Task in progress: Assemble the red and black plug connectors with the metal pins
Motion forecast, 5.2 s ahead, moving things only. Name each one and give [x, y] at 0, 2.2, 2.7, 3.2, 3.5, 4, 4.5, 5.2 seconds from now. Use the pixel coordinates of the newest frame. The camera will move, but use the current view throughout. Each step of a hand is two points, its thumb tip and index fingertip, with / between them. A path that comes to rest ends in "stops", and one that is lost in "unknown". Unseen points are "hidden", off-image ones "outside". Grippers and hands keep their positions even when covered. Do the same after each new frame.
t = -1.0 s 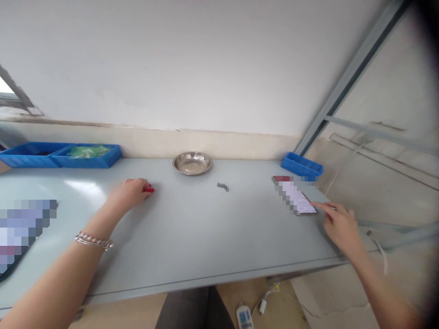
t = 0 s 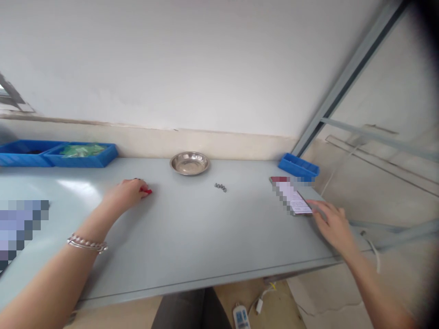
thin metal tweezers: [319, 209] [315, 205] [313, 202] [312, 200] [316, 204] [316, 203] [307, 194] [322, 207]
right hand: [315, 211]/[307, 202] [314, 207]/[309, 197] [313, 208]/[309, 196] [308, 205]/[303, 195] [311, 205]/[306, 198] [311, 205]/[307, 198] [301, 196]/[297, 191] [316, 204]/[313, 201]

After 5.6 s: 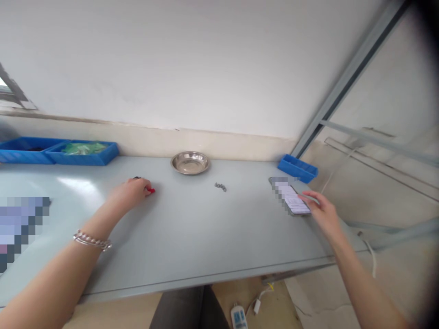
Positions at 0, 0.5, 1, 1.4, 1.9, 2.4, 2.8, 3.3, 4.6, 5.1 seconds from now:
thin metal tweezers: [310, 198] [318, 206] [320, 206] [319, 205] [318, 204] [327, 197] [311, 198] [308, 198] hidden [301, 189]
right hand: [305, 199]/[303, 195] [310, 203]/[309, 202] [313, 203]/[312, 202] [313, 202]/[312, 201] [316, 199]/[313, 199] [329, 192]/[331, 192] [318, 192]/[315, 192] [315, 192]/[312, 193] unknown

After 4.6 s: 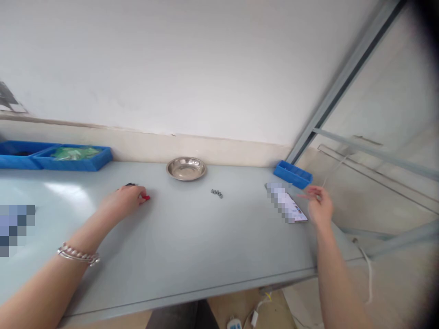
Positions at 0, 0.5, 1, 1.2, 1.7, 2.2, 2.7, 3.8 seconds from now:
thin metal tweezers: hidden [297, 195] [298, 195] [300, 196] [302, 198] [304, 198] stops

